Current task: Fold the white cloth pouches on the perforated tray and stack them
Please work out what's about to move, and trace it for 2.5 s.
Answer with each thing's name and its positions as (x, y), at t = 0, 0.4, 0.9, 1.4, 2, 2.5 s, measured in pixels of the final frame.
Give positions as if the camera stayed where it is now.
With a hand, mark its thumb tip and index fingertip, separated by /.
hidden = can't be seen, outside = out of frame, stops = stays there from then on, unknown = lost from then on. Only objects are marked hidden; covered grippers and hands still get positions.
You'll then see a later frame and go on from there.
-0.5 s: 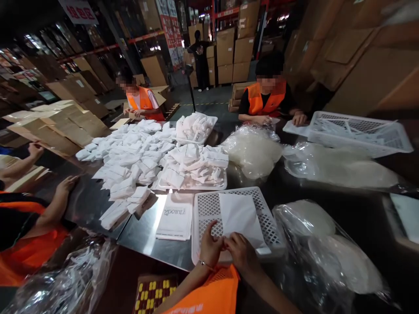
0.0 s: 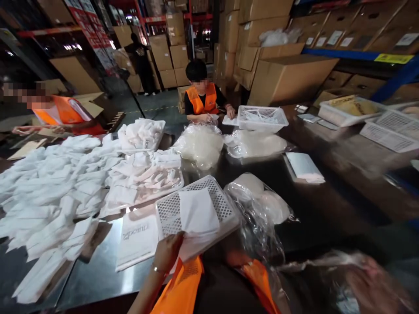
white cloth pouch: (198, 212) (198, 212) (198, 207) (198, 191) (196, 209) (197, 208)
left hand: (180, 237)/(183, 237) (169, 223)/(178, 210) (189, 219)/(196, 207) unknown

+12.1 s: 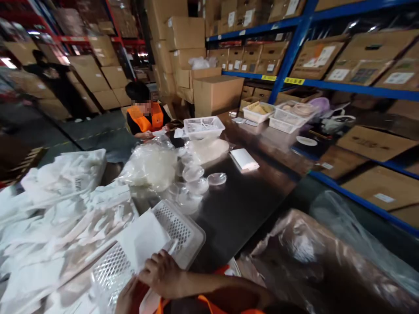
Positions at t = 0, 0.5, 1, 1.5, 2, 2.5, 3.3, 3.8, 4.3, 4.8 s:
white cloth pouch: (144, 240) (146, 243) (149, 247) (152, 232) (157, 237) (151, 229) (156, 230) (155, 228) (12, 250) hidden
thin adhesive backing strip: hidden (187, 235) (252, 253) hidden hidden hidden hidden hidden hidden hidden
right hand: (143, 278)/(146, 275) (207, 228)/(203, 233) (258, 238)/(256, 238) (170, 226)/(156, 239) (175, 230)/(162, 237) (165, 218)/(171, 223) (164, 215)/(170, 217) (159, 220)/(154, 208) (172, 212)/(159, 216) (193, 211)/(191, 201)

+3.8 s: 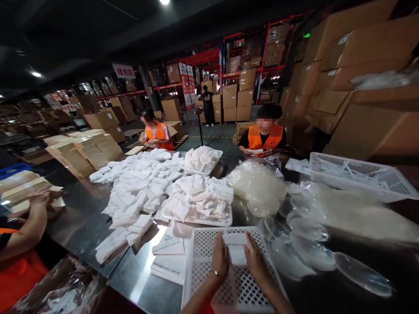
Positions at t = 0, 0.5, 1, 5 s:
white cloth pouch: (236, 249) (188, 195) hidden hidden
left hand: (224, 245)/(222, 228) (170, 197)/(187, 193) (171, 269)/(177, 256) (223, 262)/(223, 265)
right hand: (244, 245)/(243, 229) (270, 255)/(250, 243) (285, 276)/(285, 260) (242, 309)/(235, 309)

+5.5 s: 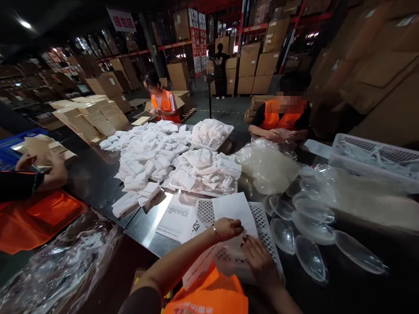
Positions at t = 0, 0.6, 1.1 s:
white printed cloth pouch: (199, 237) (201, 226) (176, 210)
clear silicone pad: (240, 243) (239, 232) (240, 231)
left hand: (240, 233)/(240, 231) (204, 243)/(202, 228) (168, 206)/(167, 206)
right hand: (248, 249)/(240, 245) (248, 245)/(241, 233) (247, 244)/(241, 233)

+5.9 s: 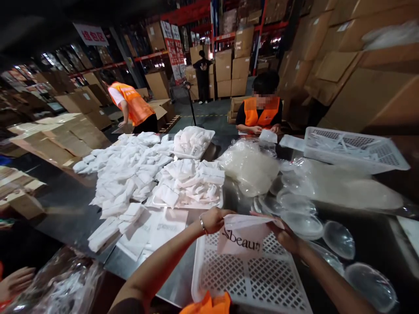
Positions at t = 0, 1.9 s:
left hand: (228, 222)/(239, 220) (219, 231)/(220, 221)

